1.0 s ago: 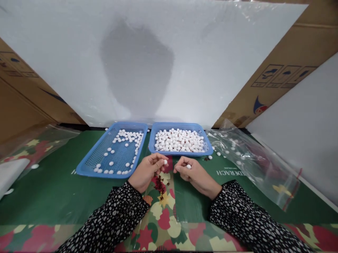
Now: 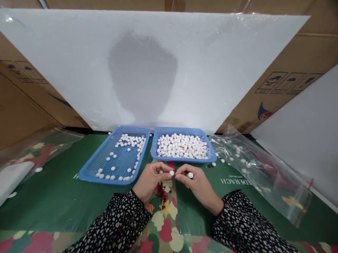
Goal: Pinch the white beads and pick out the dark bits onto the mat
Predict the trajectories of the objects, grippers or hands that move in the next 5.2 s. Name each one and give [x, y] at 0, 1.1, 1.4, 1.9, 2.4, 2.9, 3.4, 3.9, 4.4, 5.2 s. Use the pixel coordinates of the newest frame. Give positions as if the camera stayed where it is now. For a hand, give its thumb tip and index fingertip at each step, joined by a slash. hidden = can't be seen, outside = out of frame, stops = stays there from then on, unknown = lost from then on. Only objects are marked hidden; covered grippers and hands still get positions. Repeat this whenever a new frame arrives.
white bead: [190, 175] [187, 177] [189, 182] [190, 178] [192, 183] [182, 183] [191, 178] [194, 176] [191, 178] [187, 177]
white bead: [172, 173] [177, 175] [185, 180] [186, 175] [189, 172] [178, 181] [187, 176] [189, 173] [187, 175] [183, 173]
white bead: hidden [162, 173] [164, 171] [168, 168] [169, 168] [169, 169] [168, 169] [168, 170] [171, 173] [170, 172]
left hand: [175, 175]/[172, 173] [173, 170]/[167, 168] [169, 165]/[166, 168] [172, 169]/[172, 165] [172, 167]/[171, 168] [205, 153]/[207, 152] [205, 132]/[208, 129] [172, 170]/[168, 166] [174, 174]/[172, 172] [168, 172]/[163, 170]
right hand: [175, 175]/[177, 177] [175, 178]/[175, 176] [174, 183]/[175, 188] [174, 178]/[176, 179] [180, 170]/[178, 172] [168, 185]/[166, 187] [176, 176]/[174, 174] [177, 174]/[178, 176] [176, 176]/[176, 178] [173, 173]/[168, 170]

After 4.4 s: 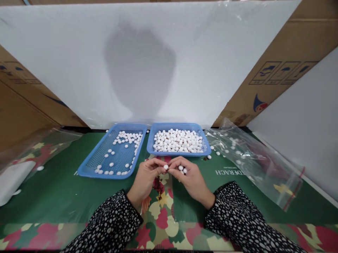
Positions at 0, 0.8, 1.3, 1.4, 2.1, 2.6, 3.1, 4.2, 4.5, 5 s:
white bead: hidden hidden hidden hidden hidden hidden hidden hidden [114, 141] [155, 169]
left hand: [168, 167]/[167, 166] [163, 166]/[157, 165] [159, 200]/[159, 181] [166, 207]/[163, 178] [128, 152]/[125, 152] [140, 141]/[136, 138] [136, 149]/[131, 145] [135, 141]/[131, 143] [123, 131]/[119, 138] [161, 162]/[160, 171]
right hand: [170, 169]/[171, 171] [167, 167]/[163, 164] [166, 140]/[161, 139] [169, 145]/[164, 145] [154, 204]/[149, 188] [158, 194]/[158, 194] [158, 195]/[158, 192] [161, 183]/[153, 185] [162, 176]/[161, 178] [170, 166]/[172, 171]

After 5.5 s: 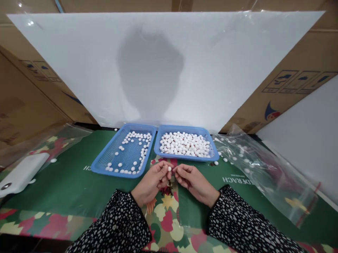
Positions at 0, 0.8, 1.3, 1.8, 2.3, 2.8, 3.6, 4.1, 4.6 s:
white bead: hidden hidden hidden hidden [162, 171] [163, 169] [167, 164] [169, 165] [169, 166]
left hand: [171, 164]/[171, 170] [172, 165]/[170, 170] [174, 168]/[170, 171] [175, 170]/[168, 174] [174, 170]/[170, 170] [170, 168]/[169, 170] [168, 161]/[171, 163] [171, 164]/[170, 165] [171, 165]/[168, 166]
right hand: [177, 169]/[176, 174] [175, 172]/[176, 174] [174, 172]/[176, 174] [174, 173]/[178, 175] [174, 173]/[170, 169] [184, 157]/[180, 154] [177, 164]/[174, 169] [178, 164]/[176, 169] [177, 166]/[175, 166]

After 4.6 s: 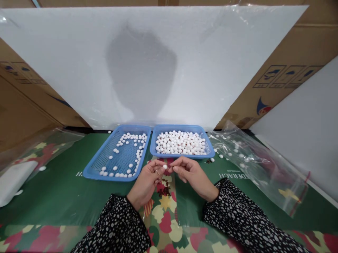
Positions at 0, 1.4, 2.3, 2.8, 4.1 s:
white bead: hidden hidden [155, 170] [159, 166] [166, 165]
left hand: [167, 166]/[165, 167] [172, 173]/[167, 174] [170, 172]/[160, 167] [164, 164]/[165, 163] [167, 167]/[167, 162]
right hand: [173, 166]/[172, 167] [169, 172]/[172, 175] [168, 174]/[163, 169] [174, 143]/[168, 134] [174, 167]/[175, 168]

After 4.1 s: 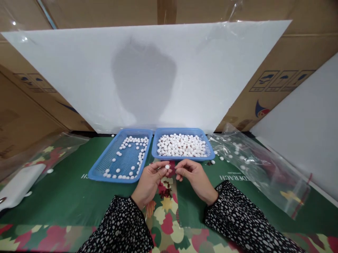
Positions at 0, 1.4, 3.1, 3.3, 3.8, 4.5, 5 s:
white bead: hidden hidden hidden hidden [146, 156] [160, 167] [167, 172]
left hand: [169, 169]/[168, 164] [171, 172]/[168, 173] [146, 156]/[147, 155] [143, 156]/[145, 155] [149, 152]/[150, 150] [160, 160]/[171, 167] [169, 168]/[174, 164]
right hand: [175, 168]/[176, 170] [170, 172]/[171, 172] [177, 179]/[171, 180] [175, 184]/[170, 186] [173, 192]/[171, 192] [175, 179]/[180, 182] [175, 177]/[178, 175]

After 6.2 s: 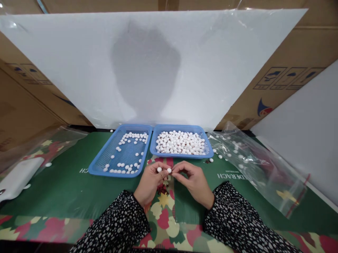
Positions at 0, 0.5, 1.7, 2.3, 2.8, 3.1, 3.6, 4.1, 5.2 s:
white bead: [160, 169] [159, 171] [164, 165] [167, 170] [168, 171] [169, 165] hidden hidden hidden
white bead: hidden hidden hidden hidden [158, 174] [158, 171] [159, 166] [160, 162] [164, 169]
left hand: [171, 170]/[169, 171] [171, 172]/[170, 173] [166, 164]/[165, 166] [170, 168]/[169, 172] [170, 170]/[169, 174] [166, 164]/[165, 174] [159, 159]/[157, 163] [161, 160]/[161, 162] [166, 167]/[166, 171]
right hand: [173, 173]/[173, 174] [173, 172]/[173, 171] [175, 171]/[175, 173] [171, 171]/[171, 172] [171, 172]/[168, 168] [171, 164]/[168, 161] [168, 173]/[164, 175] [169, 174]/[170, 175] [167, 171]/[169, 172]

